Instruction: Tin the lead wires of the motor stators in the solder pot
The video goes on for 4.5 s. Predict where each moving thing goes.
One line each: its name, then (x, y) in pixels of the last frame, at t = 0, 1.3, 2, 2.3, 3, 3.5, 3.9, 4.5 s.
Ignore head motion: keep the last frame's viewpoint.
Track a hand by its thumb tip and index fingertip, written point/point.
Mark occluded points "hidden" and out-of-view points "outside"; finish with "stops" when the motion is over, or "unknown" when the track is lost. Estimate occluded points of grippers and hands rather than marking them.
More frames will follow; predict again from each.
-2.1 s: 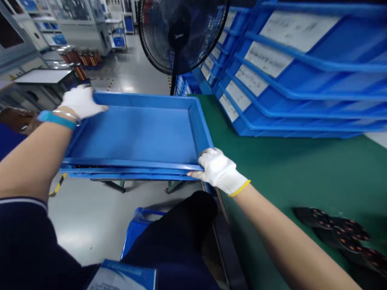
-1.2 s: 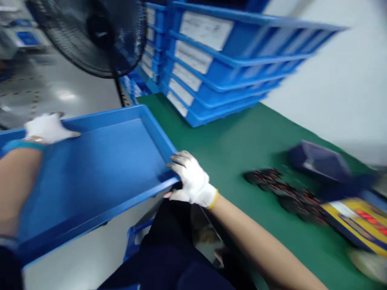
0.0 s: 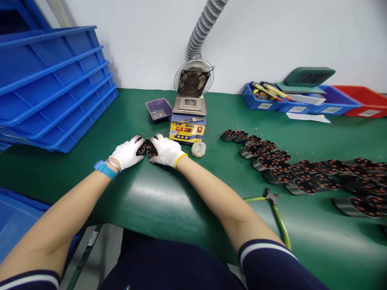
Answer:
bunch of copper-wound stators: (147, 148) (103, 160) outside outside outside outside outside outside
left hand: (143, 156)/(144, 141) (94, 166)/(95, 161) outside outside outside outside (3, 244)/outside outside
right hand: (149, 162)/(150, 143) (107, 171)/(114, 155) outside outside/(3, 226) outside outside outside/(3, 217) outside

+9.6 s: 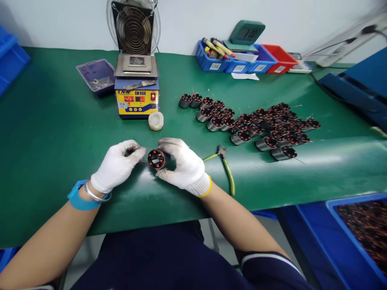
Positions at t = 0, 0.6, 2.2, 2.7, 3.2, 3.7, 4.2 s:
copper-wound motor stator: (157, 160) (170, 126) hidden (137, 30) (142, 96) (97, 147) hidden
left hand: (142, 148)/(136, 155) (147, 145)/(147, 146) (147, 143)/(149, 138) (147, 142)/(149, 137) (140, 135)/(134, 124) (113, 148)/(103, 142) (107, 150)/(103, 131)
right hand: (158, 170)/(159, 149) (165, 135)/(168, 121) unknown

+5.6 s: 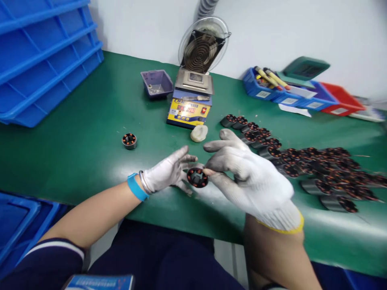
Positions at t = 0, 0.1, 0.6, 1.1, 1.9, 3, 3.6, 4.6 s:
copper-wound motor stator: (197, 177) (201, 178) (190, 152) (193, 167) (201, 171) (218, 135) (215, 132) (230, 118)
left hand: (188, 144)/(193, 162) (204, 167)/(202, 172) (196, 161)/(189, 147) (207, 167)/(197, 153) (191, 164)/(185, 163) (192, 159)/(190, 157) (192, 159)/(188, 152) (199, 146)/(199, 126)
right hand: (206, 170)/(207, 177) (209, 170)/(213, 177) (185, 172)/(194, 150) (193, 177)/(198, 145) (201, 177)/(197, 157) (210, 141)/(216, 128) (212, 140)/(216, 123) (223, 124)/(232, 108)

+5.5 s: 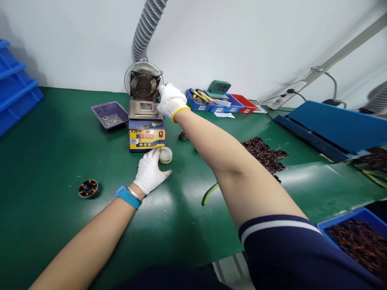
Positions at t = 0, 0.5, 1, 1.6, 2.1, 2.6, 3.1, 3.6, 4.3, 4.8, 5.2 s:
copper-wound motor stator: (158, 97) (149, 89) (164, 96) (163, 93) (158, 91) (143, 160) (107, 193) (91, 191) stops
flat metal scraper: (151, 125) (151, 125) (151, 125) (151, 125) (151, 125) (151, 125) (150, 124) (168, 100) (165, 101) (159, 102) (154, 100)
small purple bin: (110, 115) (110, 115) (110, 115) (110, 115) (110, 115) (110, 115) (110, 115) (110, 115) (110, 115) (108, 118) (110, 140)
left hand: (168, 169)/(161, 149) (168, 168)/(160, 148) (169, 164)/(157, 146) (167, 162)/(155, 145) (167, 162)/(155, 145) (151, 160)/(147, 154) (115, 193)/(103, 190) (148, 204)/(142, 186) (123, 143)/(108, 128) (103, 119)/(97, 120) (97, 136)/(92, 137)
right hand: (157, 104)/(157, 94) (142, 92)/(147, 91) (152, 100)/(157, 100) (161, 103)/(161, 89) (158, 99)/(157, 88) (146, 166)/(148, 150) (155, 128)/(154, 121) (168, 104)/(167, 103) (165, 104)/(164, 102) (162, 102)/(161, 100) (157, 103)/(154, 100)

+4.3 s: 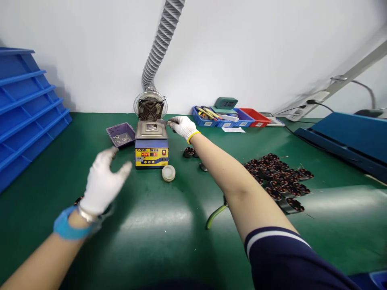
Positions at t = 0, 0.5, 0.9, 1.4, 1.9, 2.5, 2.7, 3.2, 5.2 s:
flat metal scraper: (169, 122) (164, 123) (159, 121) (160, 125) (159, 121) (159, 123) (158, 123) (158, 124) (153, 133)
small purple bin: (121, 135) (120, 138) (119, 158) stops
left hand: (128, 162)/(117, 150) (116, 139)/(111, 139) (109, 155)/(105, 155) (161, 212)/(161, 193) (162, 214)/(163, 195) (163, 214)/(163, 196) (163, 214)/(164, 196) stops
right hand: (169, 125)/(168, 123) (166, 123)/(165, 121) (161, 124)/(159, 121) (164, 129)/(161, 124) (162, 125)/(159, 122) (164, 127)/(160, 123) (163, 127)/(159, 123) (164, 128)/(160, 124) (151, 137)/(154, 139)

